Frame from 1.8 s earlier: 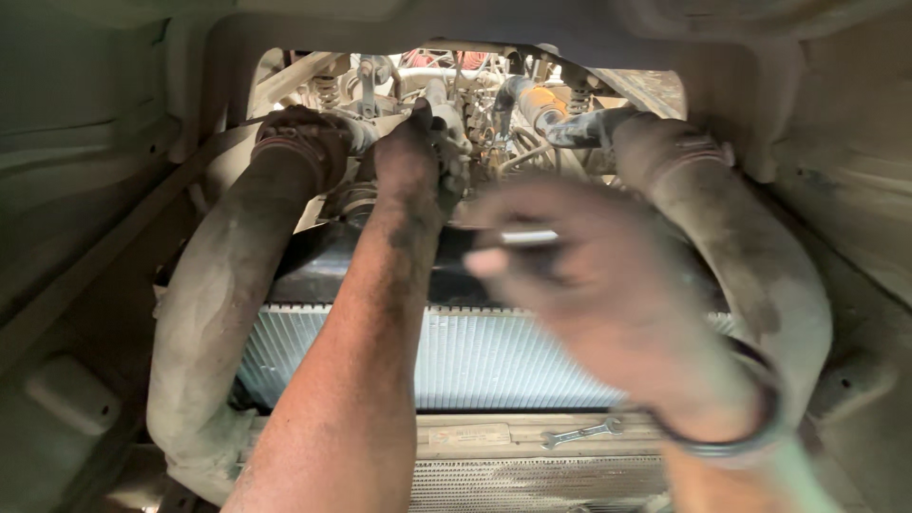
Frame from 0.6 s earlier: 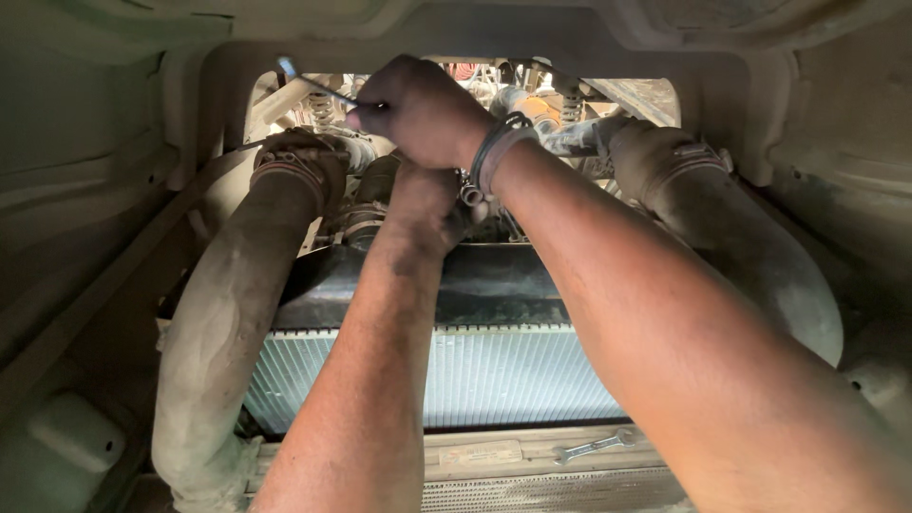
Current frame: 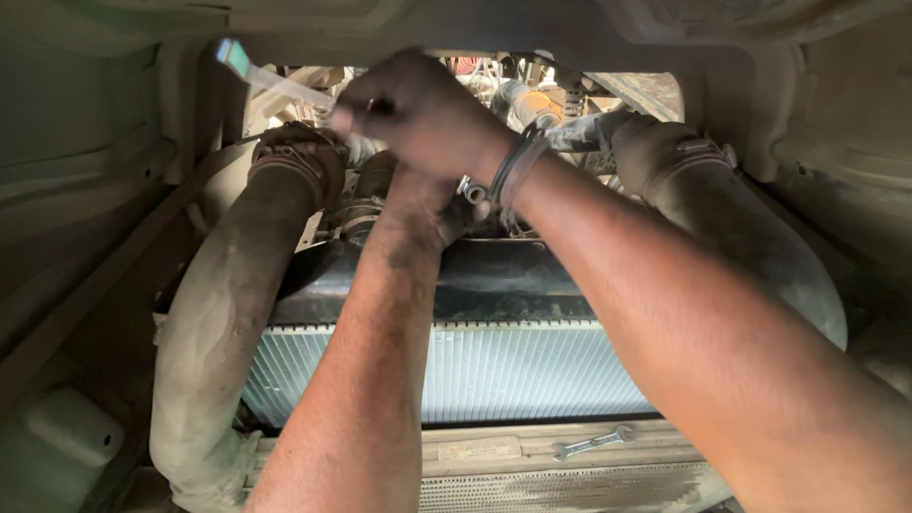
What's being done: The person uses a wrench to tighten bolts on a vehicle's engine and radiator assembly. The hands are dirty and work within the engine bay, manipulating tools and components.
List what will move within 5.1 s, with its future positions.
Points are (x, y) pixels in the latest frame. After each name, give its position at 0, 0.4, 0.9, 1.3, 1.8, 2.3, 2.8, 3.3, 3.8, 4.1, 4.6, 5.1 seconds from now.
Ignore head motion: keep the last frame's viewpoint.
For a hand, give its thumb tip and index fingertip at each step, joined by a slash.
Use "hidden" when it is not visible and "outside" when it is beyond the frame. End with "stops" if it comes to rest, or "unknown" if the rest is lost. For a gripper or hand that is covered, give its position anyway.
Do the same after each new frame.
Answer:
chrome socket wrench: (292, 90) (350, 81) (480, 147) (549, 209) (342, 214) (542, 168) (536, 153) (546, 149) (588, 145) (571, 161) (566, 170) (545, 184)
small hose with metal clamp: (475, 192) (475, 192) (475, 192) (475, 192) (475, 192) (475, 192) (477, 189) (474, 185) (513, 206) (515, 211) (512, 208) (507, 202)
left hand: (455, 117)/(473, 126) (448, 135)/(462, 136) (440, 118)/(457, 137) (424, 117)/(441, 131) (428, 133)/(442, 139) (456, 117)/(463, 127) (459, 126)/(480, 146) (464, 121)/(476, 137) (517, 175)/(518, 185) (515, 180)/(520, 190) (502, 169)/(514, 174) (498, 159)/(516, 171)
right hand: (336, 118)/(351, 118) (362, 105)/(385, 112) (507, 122)/(506, 124) (549, 226)/(538, 202) (377, 191)/(389, 190) (496, 156)/(500, 163) (475, 162)/(494, 191) (492, 162)/(494, 190) (536, 147)/(535, 155) (526, 170)/(526, 179) (520, 174)/(517, 181) (504, 188)/(517, 193)

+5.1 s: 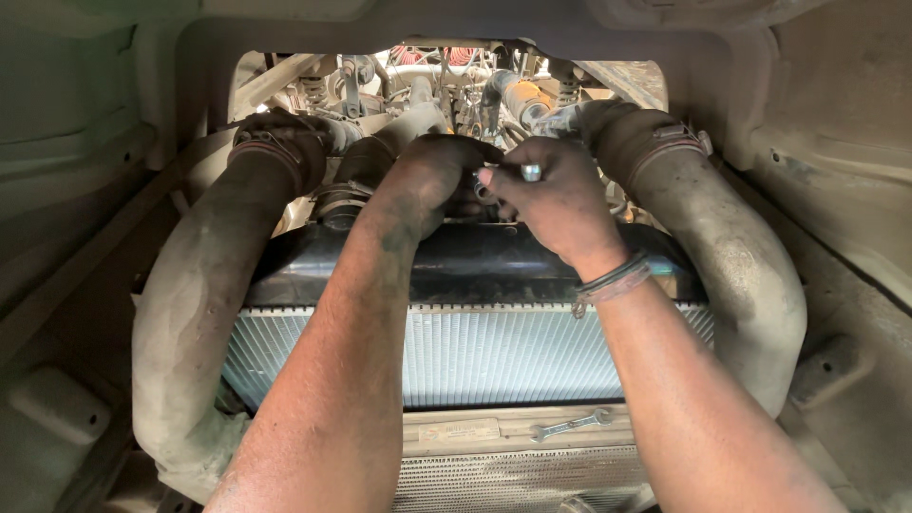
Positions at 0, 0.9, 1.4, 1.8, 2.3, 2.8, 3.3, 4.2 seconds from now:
chrome socket wrench: (526, 172) (554, 161) (546, 171) (552, 158) stops
small hose with metal clamp: (484, 190) (502, 211) (511, 204) stops
left hand: (480, 148)/(499, 161) (504, 185)/(500, 187) (477, 146)/(467, 152) (463, 155)/(443, 158) (470, 187)/(448, 175) (480, 204)/(463, 188) (487, 203)/(464, 198) (486, 204)/(465, 205)
right hand: (485, 176)/(498, 182) (529, 163)/(540, 169) (532, 185)/(540, 184) (540, 173)/(553, 166) (539, 173)/(549, 169) (540, 172)/(554, 158) stops

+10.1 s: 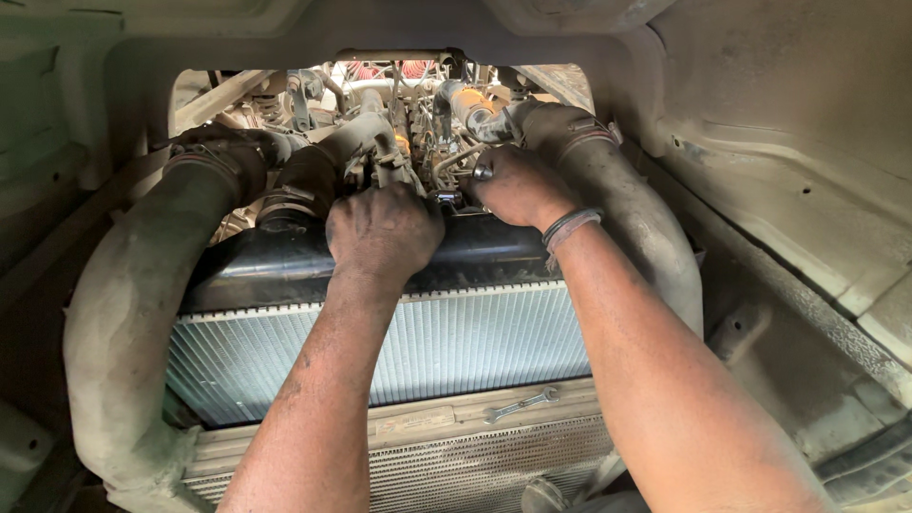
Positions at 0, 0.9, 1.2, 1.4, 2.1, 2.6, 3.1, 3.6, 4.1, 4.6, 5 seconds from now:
chrome socket wrench: (482, 171) (484, 165) (514, 136) (528, 137) (529, 135) (518, 136) (513, 133) (518, 135) (504, 153) (495, 160) (495, 162)
right hand: (463, 177)/(470, 177) (469, 176)/(475, 169) (488, 161)/(486, 168) (503, 167)/(492, 165) (505, 158)/(495, 161) (501, 156)/(498, 161) (508, 155)/(518, 160) (508, 167)/(516, 164) (492, 168)/(515, 167) (489, 166)/(503, 171) (486, 166)/(502, 168)

